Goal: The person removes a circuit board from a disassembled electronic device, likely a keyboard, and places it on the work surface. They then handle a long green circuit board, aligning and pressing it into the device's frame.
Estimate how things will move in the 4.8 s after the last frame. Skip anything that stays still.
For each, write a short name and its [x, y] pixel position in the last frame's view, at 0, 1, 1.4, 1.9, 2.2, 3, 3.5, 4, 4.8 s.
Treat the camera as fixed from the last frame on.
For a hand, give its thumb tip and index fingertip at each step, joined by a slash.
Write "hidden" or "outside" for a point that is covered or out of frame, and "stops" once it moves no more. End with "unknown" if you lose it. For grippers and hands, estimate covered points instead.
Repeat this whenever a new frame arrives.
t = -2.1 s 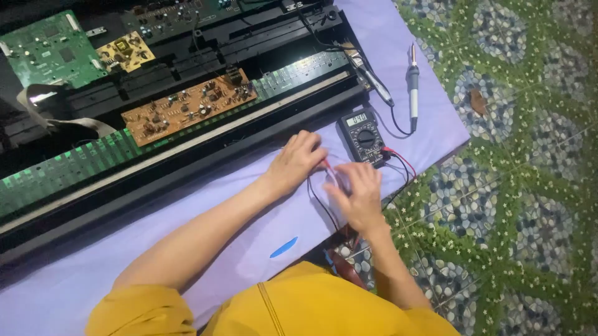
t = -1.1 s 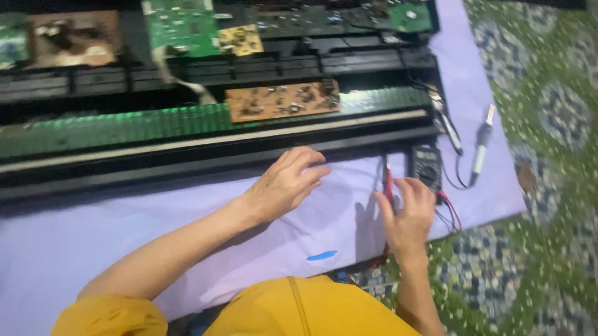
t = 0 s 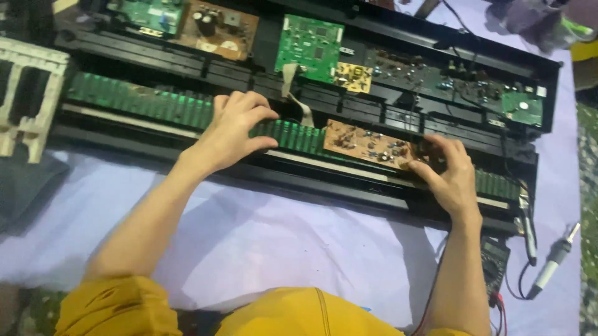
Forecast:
white and black piano key assembly: [26, 93] [26, 93] [26, 93] [26, 93] outside outside outside outside hidden
left hand: [275, 145]/[273, 121] [258, 151]/[267, 115] [260, 147]/[271, 115] [240, 111]/[234, 91] [85, 124]/[25, 90] [23, 70]/[13, 59] [58, 101]/[23, 46] [64, 104]/outside [328, 150]/[327, 121]
right hand: [408, 164]/[426, 137] [407, 177]/[427, 137] [410, 177]/[430, 139] [414, 175]/[432, 137] [414, 171]/[432, 134] [415, 172]/[433, 135] [416, 172]/[433, 135] [411, 174]/[429, 136] [413, 161]/[434, 136]

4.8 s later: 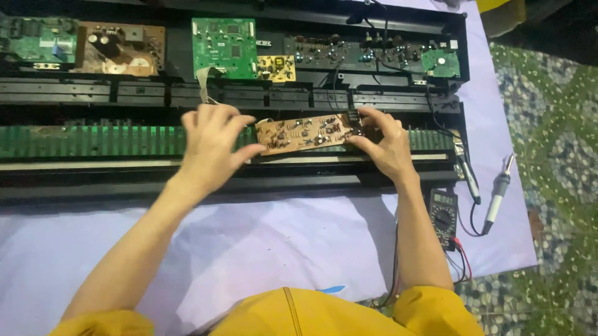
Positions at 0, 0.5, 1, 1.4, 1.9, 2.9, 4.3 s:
brown circuit board with components: [307, 133] [309, 123] [307, 94] [307, 92] stops
long green contact circuit board: [360, 142] [360, 142] [360, 142] [360, 142] [353, 140] [370, 137] [360, 117]
left hand: [262, 148]/[252, 120] [279, 143]/[272, 112] [274, 109]/[272, 84] [269, 112]/[276, 79] [256, 159]/[261, 129] [286, 154]/[289, 122] [271, 125]/[273, 111]
right hand: [347, 139]/[359, 110] [349, 131]/[363, 105] [353, 122]/[360, 108] [366, 118]/[370, 108] [360, 156]/[363, 130] [361, 147]/[365, 131] [373, 125]/[373, 119]

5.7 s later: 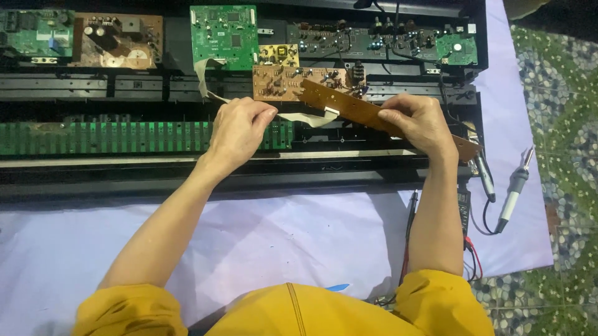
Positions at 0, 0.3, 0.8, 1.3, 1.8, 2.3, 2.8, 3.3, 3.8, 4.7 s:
long green contact circuit board: [381, 118] [382, 118] [384, 115] [378, 98] [376, 108] [371, 120] [363, 121] [362, 129] stops
left hand: [272, 112]/[276, 116] [274, 115]/[276, 114] [268, 109]/[275, 111] [268, 117]/[273, 110] [261, 116]/[265, 114] [282, 106]/[282, 107] [283, 102]/[285, 102] [276, 101]/[284, 95] [288, 122]/[291, 105] [299, 138]/[296, 118]
right hand: [378, 112]/[380, 108] [380, 111]/[380, 108] [382, 113]/[382, 110] [371, 105]/[378, 94] [381, 107]/[378, 101] [377, 118]/[368, 116] [363, 132]/[359, 117] [364, 137]/[358, 122] [359, 147]/[355, 122] [362, 146]/[361, 120]

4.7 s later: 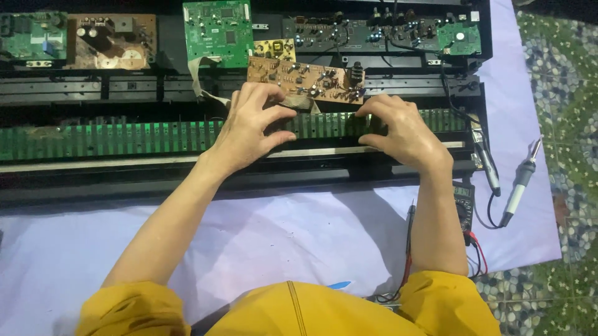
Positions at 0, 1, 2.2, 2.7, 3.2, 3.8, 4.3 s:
long green contact circuit board: [364, 124] [370, 118] [364, 122] [362, 121] [362, 115] [387, 122] [363, 128]
left hand: [295, 136]/[292, 116] [273, 103]/[280, 94] [285, 114]/[289, 93] [285, 111]/[284, 105] [277, 109]/[278, 102] [273, 106]/[279, 102] [288, 124]/[283, 127]
right hand: [360, 142]/[359, 115] [363, 134]/[358, 109] [362, 112]/[356, 106] [358, 117]/[358, 100] [363, 116]/[361, 111] [356, 119]/[357, 133] [348, 142]/[351, 139]

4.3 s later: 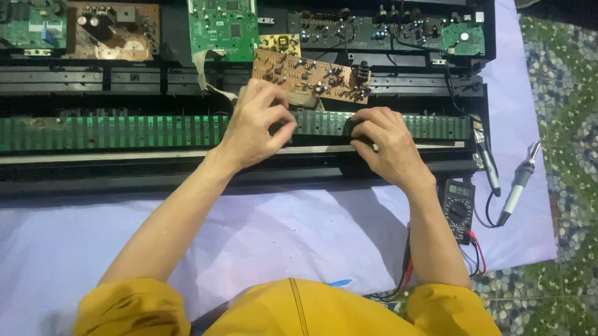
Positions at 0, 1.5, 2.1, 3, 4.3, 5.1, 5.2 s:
long green contact circuit board: [369, 126] [377, 129] [379, 133] [373, 129] [372, 125] stops
left hand: [293, 121]/[288, 123] [304, 126]/[299, 103] [298, 114]/[294, 116] [301, 118]/[292, 109] [303, 137]/[297, 114] [306, 141]/[300, 115] [306, 142]/[300, 116]
right hand: [353, 140]/[356, 137] [367, 114]/[354, 117] [364, 121]/[356, 122] [347, 146]/[350, 120] [441, 138]/[459, 107] [469, 111]/[477, 100] [470, 112]/[477, 101]

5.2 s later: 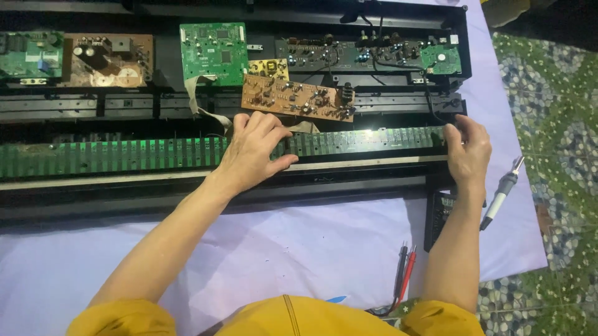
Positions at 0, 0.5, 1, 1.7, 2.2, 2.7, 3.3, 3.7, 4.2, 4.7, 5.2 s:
long green contact circuit board: [361, 141] [361, 141] [365, 141] [366, 140] [370, 141] [370, 141] [369, 143] [371, 143] [373, 142] [365, 142] [367, 140]
black power cable: [429, 101] [430, 103] [438, 112] [475, 90] [465, 97] [467, 96] [487, 89] [463, 99] [471, 100] stops
right hand: [449, 127]/[456, 117] [442, 113]/[451, 116] [449, 105]/[444, 113] [483, 101]/[480, 104] [472, 106]/[471, 103] [467, 107]/[475, 101] [481, 103]/[484, 104] [464, 111]/[464, 110] [477, 112]/[479, 109] [418, 134]/[428, 128] [423, 134]/[431, 131]

